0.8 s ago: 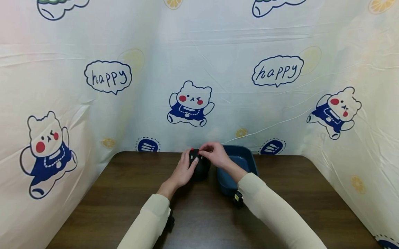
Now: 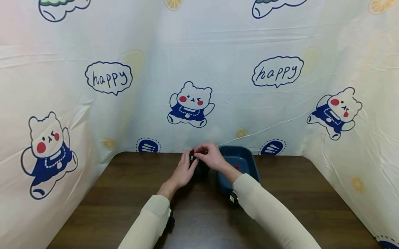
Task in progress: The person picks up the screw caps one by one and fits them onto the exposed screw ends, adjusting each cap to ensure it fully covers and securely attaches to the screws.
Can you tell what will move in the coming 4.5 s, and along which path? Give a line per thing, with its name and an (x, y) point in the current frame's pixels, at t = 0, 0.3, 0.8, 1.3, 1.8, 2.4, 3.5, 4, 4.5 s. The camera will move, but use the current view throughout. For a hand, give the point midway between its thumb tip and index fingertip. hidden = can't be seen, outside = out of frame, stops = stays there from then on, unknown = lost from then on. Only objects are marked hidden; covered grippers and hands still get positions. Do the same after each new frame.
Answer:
right hand: (189, 153) (187, 154) (186, 155) (186, 156) (188, 154) (213, 154) (228, 158) (229, 160) (230, 164)

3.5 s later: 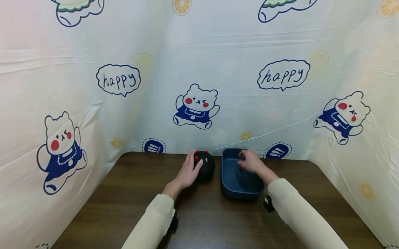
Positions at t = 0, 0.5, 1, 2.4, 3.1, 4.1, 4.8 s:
small red screw cap: (241, 169) hidden hidden (234, 169) (230, 159) (218, 154) (211, 155)
right hand: (233, 160) (234, 162) (234, 166) (229, 167) (224, 159) (212, 153) (205, 155)

